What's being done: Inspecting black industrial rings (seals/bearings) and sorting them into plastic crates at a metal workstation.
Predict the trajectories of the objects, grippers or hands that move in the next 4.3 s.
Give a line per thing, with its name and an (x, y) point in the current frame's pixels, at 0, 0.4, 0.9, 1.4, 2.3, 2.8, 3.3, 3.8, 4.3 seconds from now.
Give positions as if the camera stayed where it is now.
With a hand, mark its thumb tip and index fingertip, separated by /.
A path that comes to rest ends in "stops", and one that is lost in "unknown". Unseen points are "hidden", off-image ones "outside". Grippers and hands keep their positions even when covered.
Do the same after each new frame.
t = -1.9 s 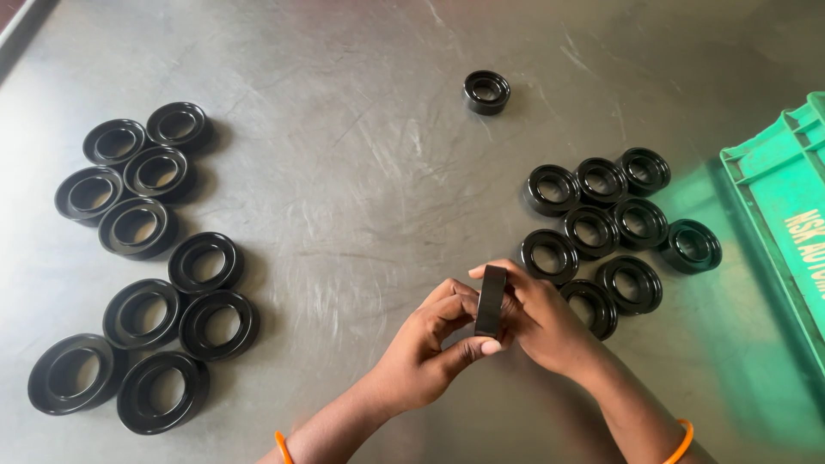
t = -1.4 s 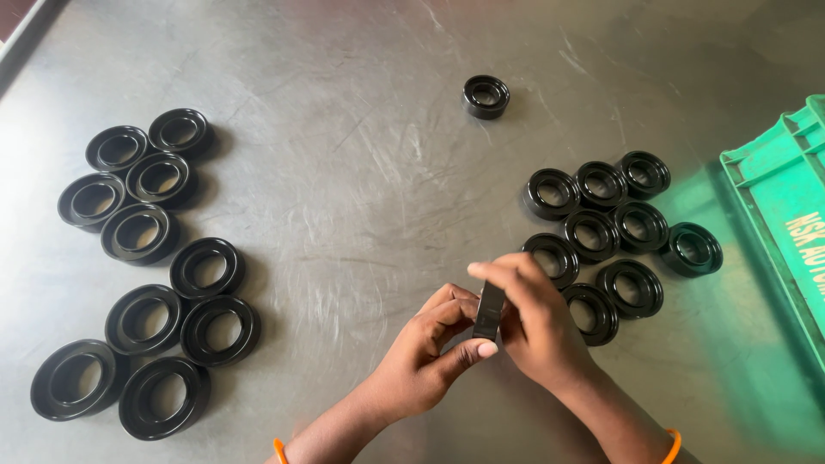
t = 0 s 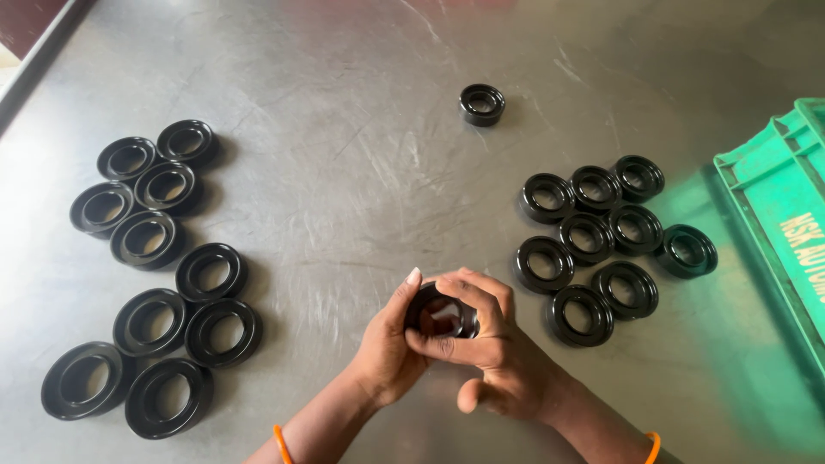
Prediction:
black seal ring: (441, 316) (482, 280) hidden hidden (588, 277) stops
black seal ring: (187, 142) (187, 142) (187, 142) (239, 185) (485, 297) (486, 299) (487, 307) (434, 300) (458, 298)
black seal ring: (544, 263) (544, 263) (524, 241) (535, 236) stops
left hand: (408, 274)/(455, 284) (486, 335)/(479, 238) (217, 137)/(174, 113) (264, 217)/(244, 188) (496, 343)/(492, 328) (490, 341)/(489, 331) (488, 339)/(495, 328) (385, 268)/(451, 273) (460, 309)/(453, 263)
right hand: (457, 398)/(423, 322) (465, 283)/(477, 242) (533, 233)/(550, 199) (548, 234)/(552, 204) (483, 293)/(473, 260) (487, 297)/(473, 264) (484, 315)/(472, 268) (441, 338)/(434, 309) (495, 373)/(470, 367)

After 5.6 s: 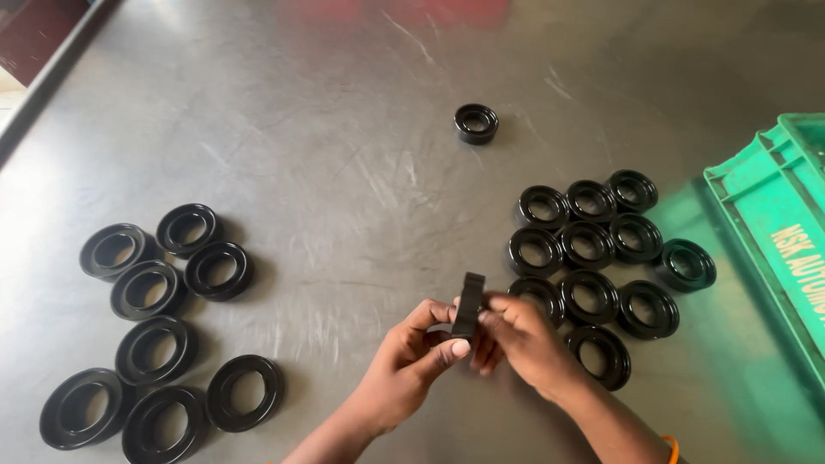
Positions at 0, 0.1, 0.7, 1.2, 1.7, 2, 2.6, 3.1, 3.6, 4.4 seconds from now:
black seal ring: (469, 305) (468, 316) (467, 330) (468, 326) (472, 327) (460, 331) (423, 336) (465, 345) (486, 294) (516, 284)
black seal ring: (244, 393) (244, 393) (244, 393) (244, 393) (244, 393) (244, 393) (244, 393) (244, 393) (255, 379) (480, 329)
left hand: (465, 344)/(466, 330) (469, 357)/(472, 341) (479, 368)/(484, 348) (477, 368)/(487, 352) (477, 366)/(484, 352) (459, 343)/(475, 333) (373, 295)/(450, 297) (474, 388)/(475, 300) (298, 358)/(237, 401) (477, 345)/(480, 346)
right hand: (477, 313)/(453, 314) (487, 309)/(466, 302) (483, 327)/(457, 293) (471, 344)/(458, 305) (484, 325)/(460, 290) (483, 324)/(452, 293) (453, 361)/(448, 326) (445, 334)/(461, 299) (489, 289)/(504, 242) (493, 307)/(471, 280)

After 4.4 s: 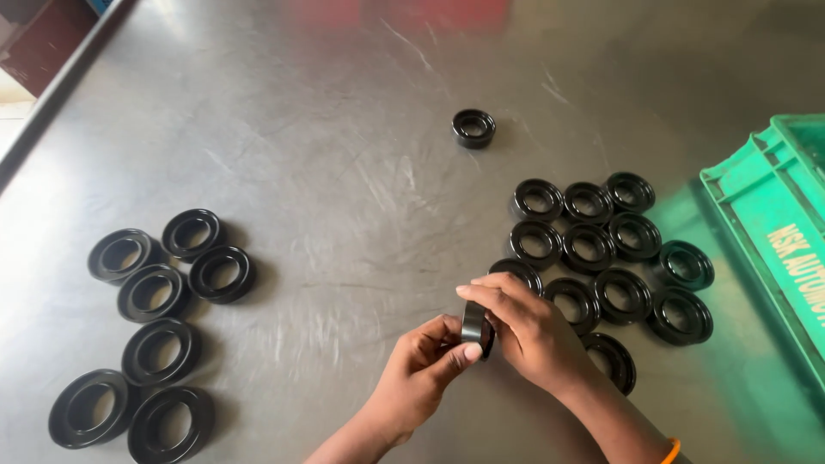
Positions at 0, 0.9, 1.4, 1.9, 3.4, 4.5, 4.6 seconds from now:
black seal ring: (621, 295) (621, 295) (621, 295) (621, 295) (621, 295) (648, 303) (690, 334)
black seal ring: (570, 305) (570, 305) (570, 305) (570, 305) (570, 305) (565, 324) (600, 309)
black seal ring: (516, 280) (516, 280) (516, 280) (516, 280) (507, 300) (551, 310) (582, 291)
black seal ring: (476, 329) (470, 329) (466, 328) (438, 318) (536, 289) (585, 298) (637, 278)
black seal ring: (679, 314) (679, 314) (679, 314) (679, 314) (679, 314) (653, 301) (699, 328)
black seal ring: (605, 362) (605, 362) (605, 362) (605, 362) (701, 359) (675, 298) (733, 325)
left hand: (474, 346)/(477, 346) (479, 373)/(479, 357) (470, 366)/(475, 351) (400, 312)/(438, 311) (505, 328)/(533, 294) (577, 321)/(560, 275) (608, 302)/(585, 256)
right hand: (490, 308)/(468, 281) (473, 330)/(462, 307) (479, 333)/(462, 294) (458, 334)/(452, 306) (670, 386)/(682, 351) (623, 333)/(623, 275) (679, 345)/(694, 286)

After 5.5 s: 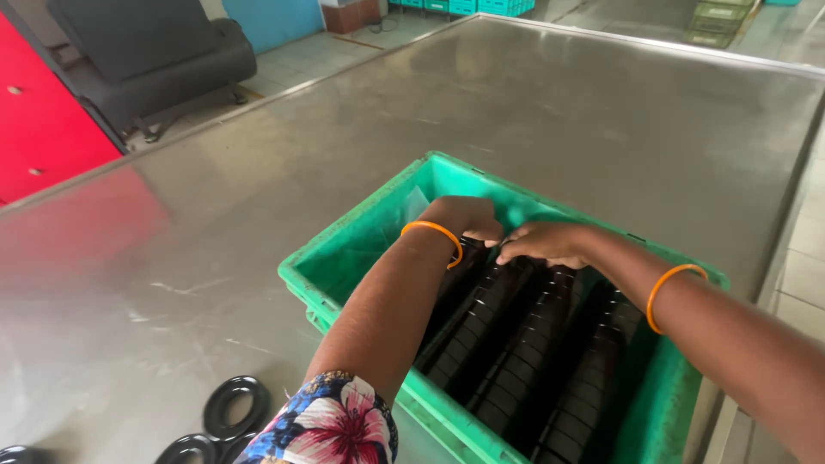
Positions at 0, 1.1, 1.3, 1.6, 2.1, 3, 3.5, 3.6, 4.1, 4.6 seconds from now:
black seal ring: outside outside outside outside outside outside (138, 445) (203, 335) hidden hidden
black seal ring: (236, 407) (236, 407) (236, 407) (236, 407) (230, 395) (164, 432) (226, 385) (286, 288) hidden hidden
black seal ring: outside outside outside outside (208, 401) (128, 449) (199, 391) (259, 288) hidden hidden
black seal ring: hidden (267, 452) (283, 439) (214, 461) (235, 381) (151, 430) (240, 358) (299, 261) hidden hidden
left hand: (484, 246)/(478, 241) outside outside outside outside outside outside/(88, 462) outside/(97, 459) outside/(114, 454) outside/(131, 448)
right hand: (501, 262)/(505, 252) outside outside/(234, 432) outside (187, 438)/(166, 382) outside/(33, 463) (159, 412)/(181, 326) (210, 321)/(237, 242) (343, 255)/(355, 254) (355, 257)/(357, 245)

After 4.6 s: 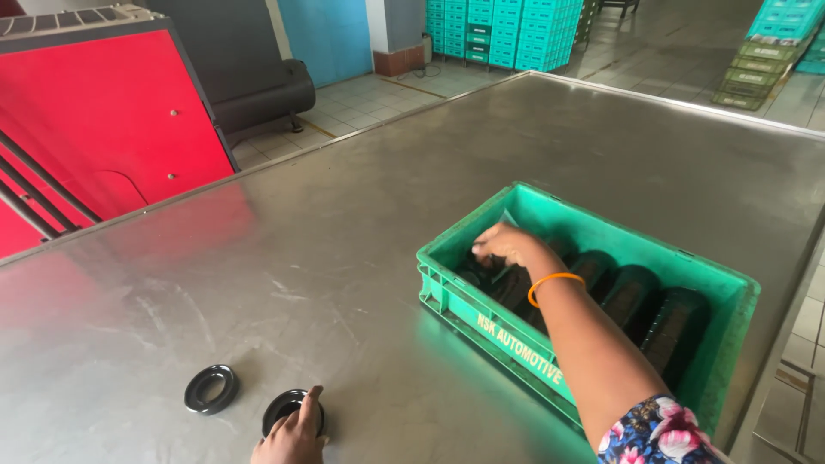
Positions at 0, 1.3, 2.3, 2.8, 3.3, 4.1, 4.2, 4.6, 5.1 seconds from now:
left hand: (325, 448)/(316, 384) (510, 251)/(500, 253) unknown
right hand: (474, 253)/(471, 246) (602, 221)/(570, 207) (522, 211)/(510, 196) unknown

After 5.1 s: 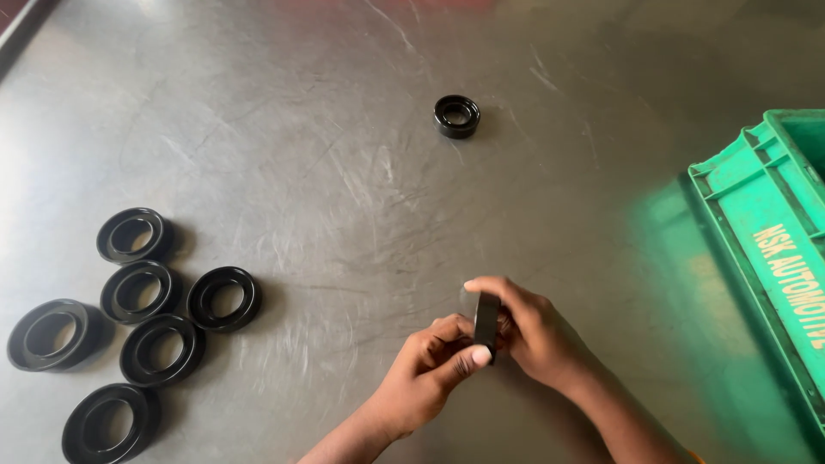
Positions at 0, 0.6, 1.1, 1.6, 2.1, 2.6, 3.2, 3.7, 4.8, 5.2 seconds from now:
black seal ring: (486, 327) (479, 322) (426, 321) (447, 348) (482, 287) (587, 246) stops
black seal ring: (223, 298) (223, 298) (223, 298) (223, 298) (225, 305) (463, 294) (482, 324) (480, 330) (464, 349) (523, 293)
left hand: (484, 356)/(487, 348) (483, 354)/(486, 342) (375, 281)/(440, 281) (441, 330)/(430, 255) (290, 280)/(239, 297) (457, 323)/(451, 316) (486, 360)/(487, 346) (481, 355)/(484, 343) (477, 378)/(463, 303) (209, 236)/(179, 221)
right hand: (487, 318)/(471, 292) (484, 323)/(466, 292) (445, 361)/(429, 333) (509, 353)/(471, 343) (475, 318)/(481, 297) (485, 303)/(467, 288) (487, 321)/(472, 288) (490, 325)/(463, 297) (468, 342)/(471, 315) (532, 283)/(536, 267)

